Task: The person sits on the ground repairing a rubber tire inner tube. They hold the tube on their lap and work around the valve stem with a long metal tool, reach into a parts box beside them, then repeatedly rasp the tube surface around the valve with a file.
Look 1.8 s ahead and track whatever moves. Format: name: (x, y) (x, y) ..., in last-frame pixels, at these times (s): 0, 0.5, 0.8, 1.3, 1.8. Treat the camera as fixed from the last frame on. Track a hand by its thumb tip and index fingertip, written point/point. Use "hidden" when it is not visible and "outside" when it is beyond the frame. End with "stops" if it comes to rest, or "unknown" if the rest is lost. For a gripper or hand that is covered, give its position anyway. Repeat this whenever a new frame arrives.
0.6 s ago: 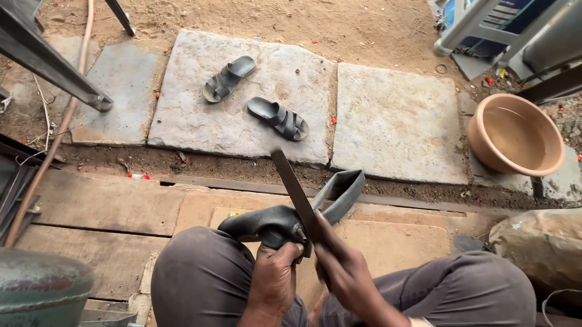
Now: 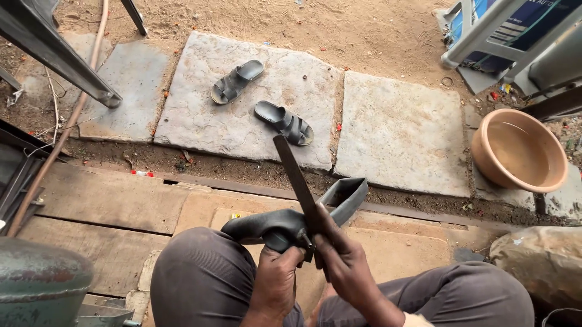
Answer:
long flat metal file: (301, 187) (306, 182) (327, 258) (325, 250) (326, 242)
right hand: (322, 249)/(323, 215) (328, 247)/(329, 215) (345, 295)/(341, 263) (347, 289)/(342, 256) (347, 287)/(343, 253)

